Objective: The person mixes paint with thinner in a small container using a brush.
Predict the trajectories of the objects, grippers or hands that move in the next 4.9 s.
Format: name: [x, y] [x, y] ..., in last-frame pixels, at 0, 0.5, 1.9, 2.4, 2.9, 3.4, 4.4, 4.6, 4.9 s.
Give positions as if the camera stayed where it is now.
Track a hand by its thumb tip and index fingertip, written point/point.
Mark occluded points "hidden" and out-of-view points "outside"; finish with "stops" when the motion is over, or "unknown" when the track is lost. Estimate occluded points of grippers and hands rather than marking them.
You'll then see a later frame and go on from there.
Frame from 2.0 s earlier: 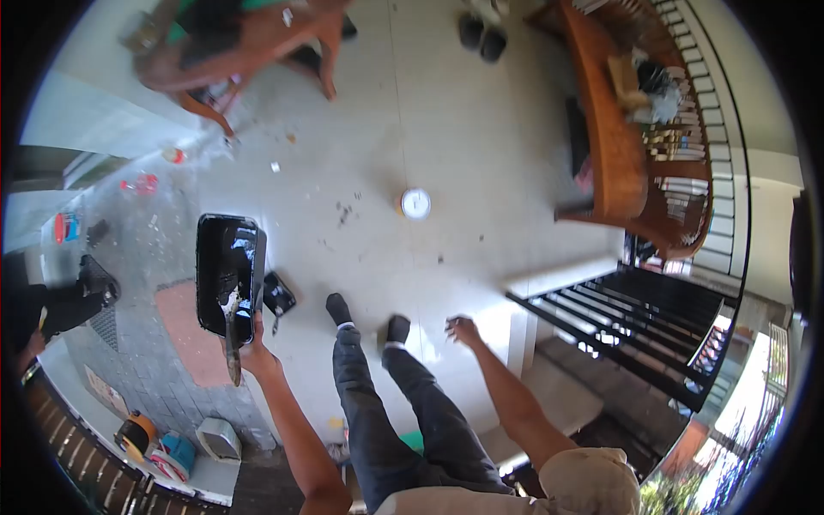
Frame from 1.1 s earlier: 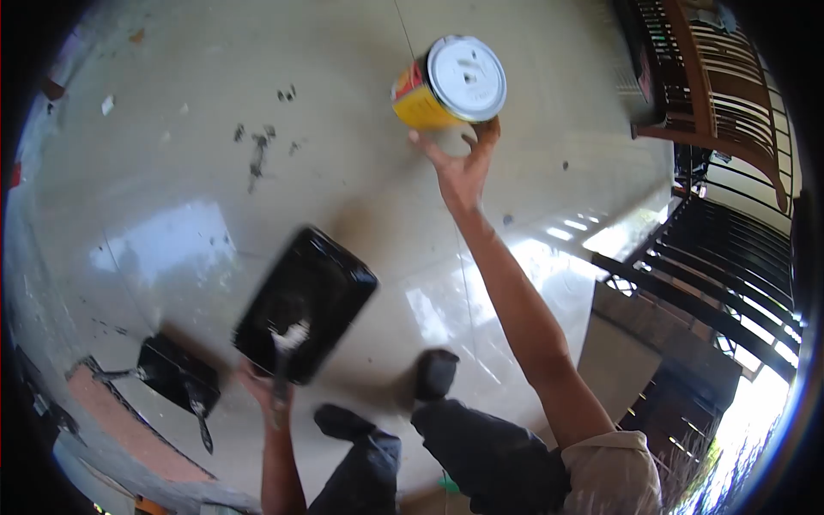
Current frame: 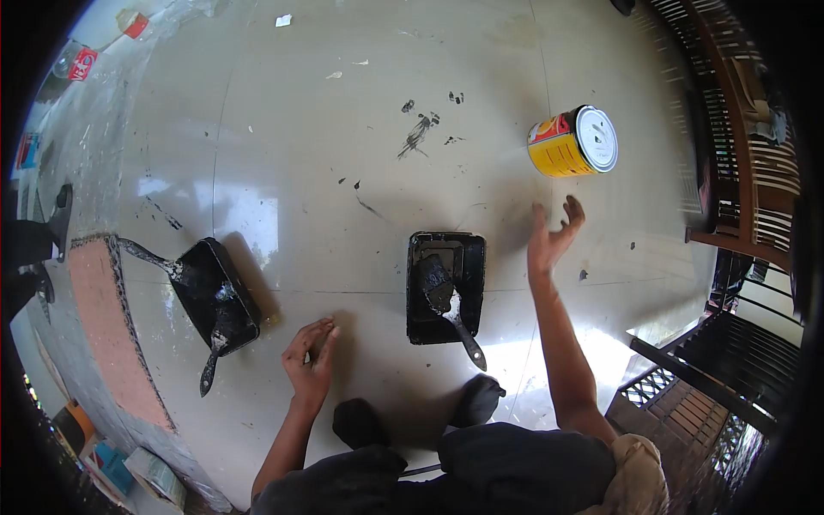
black tray with two brushes: [215, 296] [215, 296] [361, 140] [454, 116] stops
left hand: [336, 334]/[327, 325] [313, 382]/[304, 374] [372, 197]/[300, 168] [380, 188]/[350, 137] [213, 159]/[196, 148] [219, 167]/[200, 144] [247, 211]/[229, 193] [245, 210]/[227, 192] [231, 174]/[211, 157]
right hand: [535, 204]/[571, 198] [533, 249]/[556, 235] [570, 304]/[591, 293] [567, 299]/[586, 287] [356, 78]/[355, 59] [150, 43]/[155, 38] [119, 42]/[136, 13] stops

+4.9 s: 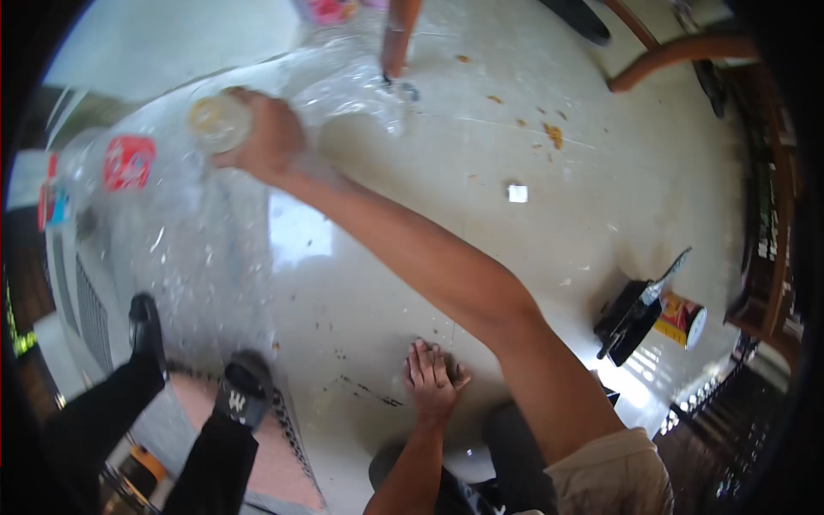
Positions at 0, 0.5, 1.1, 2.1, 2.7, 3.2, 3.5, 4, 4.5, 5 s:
black plastic paint tray: [605, 397] [605, 397] [605, 397] [605, 397] [605, 397] [605, 397] [605, 397] [605, 397] [588, 411] [592, 411]
paintbrush with wooden handle: [591, 427] [591, 427] [591, 427] [591, 427] [591, 427] [591, 427] [591, 427] [591, 427] [598, 429] [608, 431]
clear thinner bottle with red label: [225, 124] [549, 462] [642, 444] [628, 419] [625, 418] [641, 401] [645, 400] [642, 393] stops
left hand: [461, 363]/[433, 345] [447, 356]/[421, 336] [433, 363]/[425, 343] [524, 445]/[527, 436] [522, 448]/[528, 437] [522, 448]/[529, 436] [520, 446]/[529, 435] [516, 444]/[525, 434] [567, 436]/[585, 403] [571, 434]/[586, 397]
right hand: [212, 165]/[231, 97] [509, 462]/[546, 429] [626, 445]/[649, 428] [621, 425]/[635, 406] [621, 429]/[632, 407] [632, 409]/[647, 390] [639, 406]/[655, 388] [620, 421]/[636, 410] [601, 452]/[608, 441] [615, 441]/[619, 439]

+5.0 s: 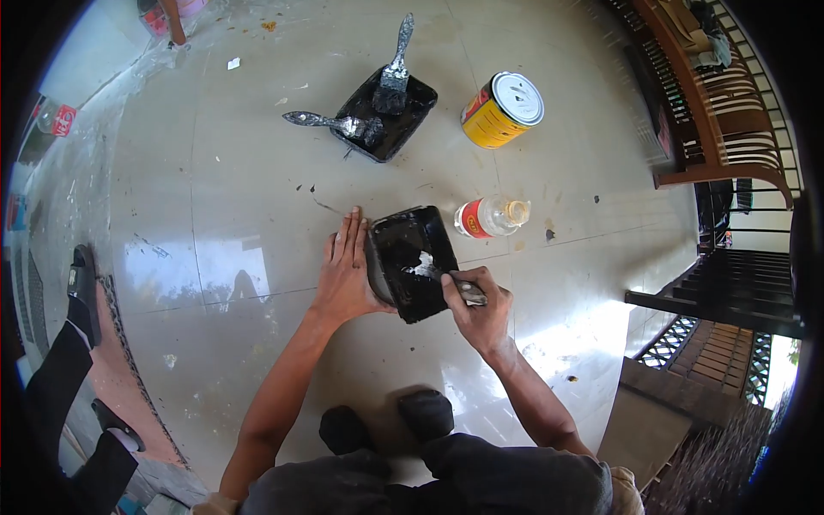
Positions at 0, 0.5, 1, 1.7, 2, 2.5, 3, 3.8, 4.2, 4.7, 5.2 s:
black plastic paint tray: [413, 263] [420, 264] [423, 264] [414, 305] [398, 331] [391, 335] [392, 335] [392, 335] [392, 335] [398, 333] [404, 343]
paintbrush with wooden handle: [434, 273] [444, 263] [460, 265] [438, 349] [428, 328] [420, 354] [428, 337] [423, 328] [411, 340] [422, 375] [430, 357]
left hand: [396, 308]/[359, 219] [403, 307]/[378, 221] [401, 304]/[390, 221] [394, 342]/[379, 270] [388, 366]/[364, 307] [384, 376]/[347, 323] [343, 486]/[334, 485] [376, 511]/[366, 507] [343, 438]/[298, 393] [386, 361]/[360, 304] [372, 362]/[383, 294]
right hand: [445, 278]/[456, 277] [472, 259]/[478, 278] [488, 268]/[490, 275] [448, 356]/[453, 355] [442, 341]/[441, 334] [430, 371]/[431, 365] [442, 340]/[442, 338] [422, 338]/[427, 334] [415, 356]/[423, 344] [420, 380]/[432, 380] [422, 354]/[435, 362]

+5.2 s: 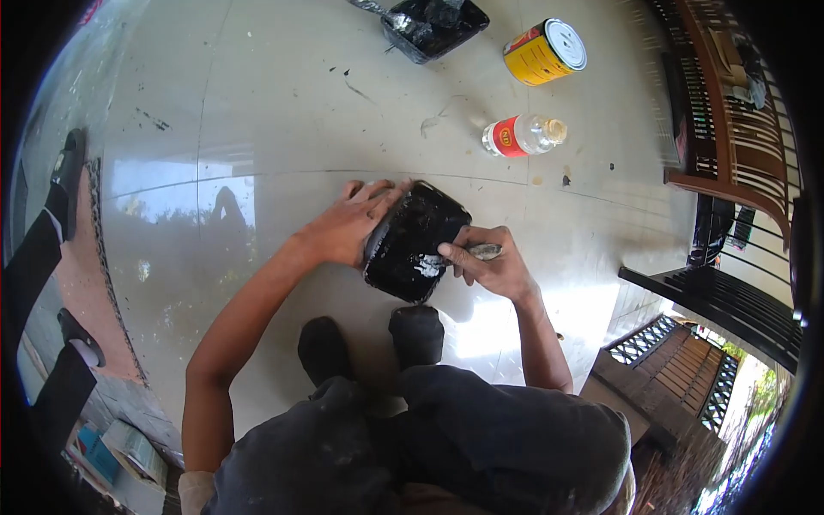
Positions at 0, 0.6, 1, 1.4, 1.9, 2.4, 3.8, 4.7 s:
black plastic paint tray: [416, 242] [450, 256] [446, 247] [446, 247] [431, 243] [420, 246] stops
paintbrush with wooden handle: [444, 260] [478, 274] [468, 274] [468, 263] [466, 261] [468, 252] [440, 276] [472, 268]
left hand: [373, 264]/[402, 186] [384, 290]/[387, 223] [419, 281]/[400, 225] [415, 280]/[396, 228] [404, 279]/[381, 229] [395, 279]/[369, 231] [394, 279]/[369, 231] [397, 282]/[376, 232]
right hand: [442, 248]/[452, 264] [489, 281]/[487, 280] [480, 283]/[479, 286] [473, 272]/[476, 277] [476, 265]/[477, 274] [473, 258]/[478, 264] [451, 277]/[459, 282] [475, 276]/[483, 275]

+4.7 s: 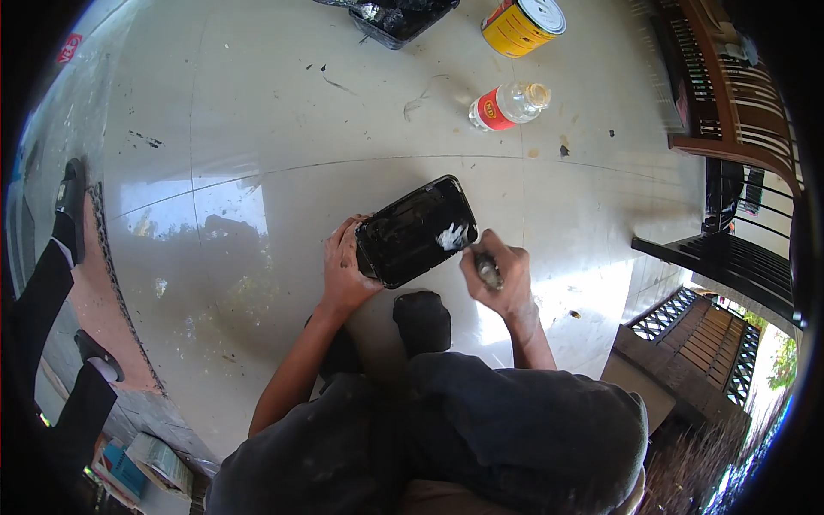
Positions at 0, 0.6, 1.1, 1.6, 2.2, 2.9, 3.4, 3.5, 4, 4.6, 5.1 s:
paintbrush with wooden handle: [465, 246] [431, 232] [423, 265] [459, 254] [477, 234] [435, 229] [452, 252] [458, 250] [430, 265] [418, 261] [457, 245]
right hand: [469, 253]/[477, 252] [440, 241]/[447, 236] [423, 269]/[428, 262] [463, 263]/[470, 256] [511, 232]/[512, 243] [460, 227]/[463, 239] [478, 255]/[482, 264] [485, 252]/[489, 261] [441, 267]/[449, 271] [429, 262]/[438, 269] [459, 248]/[468, 247]

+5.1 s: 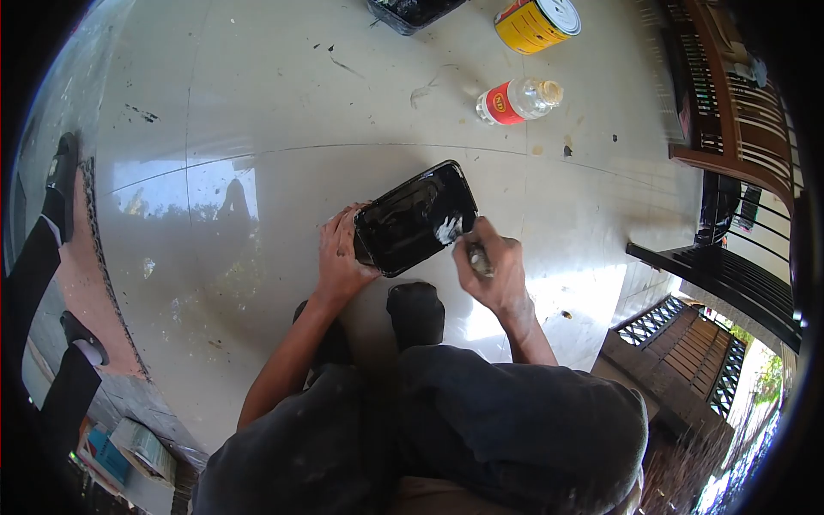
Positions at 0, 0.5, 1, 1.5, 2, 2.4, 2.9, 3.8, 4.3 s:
paintbrush with wooden handle: [460, 237] [419, 228] [415, 259] [445, 227] [442, 235] [439, 234] [443, 235] [461, 230] [432, 255]
right hand: [462, 240]/[472, 239] [426, 231]/[435, 233] [424, 257]/[434, 254] [456, 233]/[463, 238] [453, 238]/[460, 245] [455, 236]/[460, 245] [457, 241]/[463, 249] [469, 236]/[474, 244] [439, 251]/[452, 259]

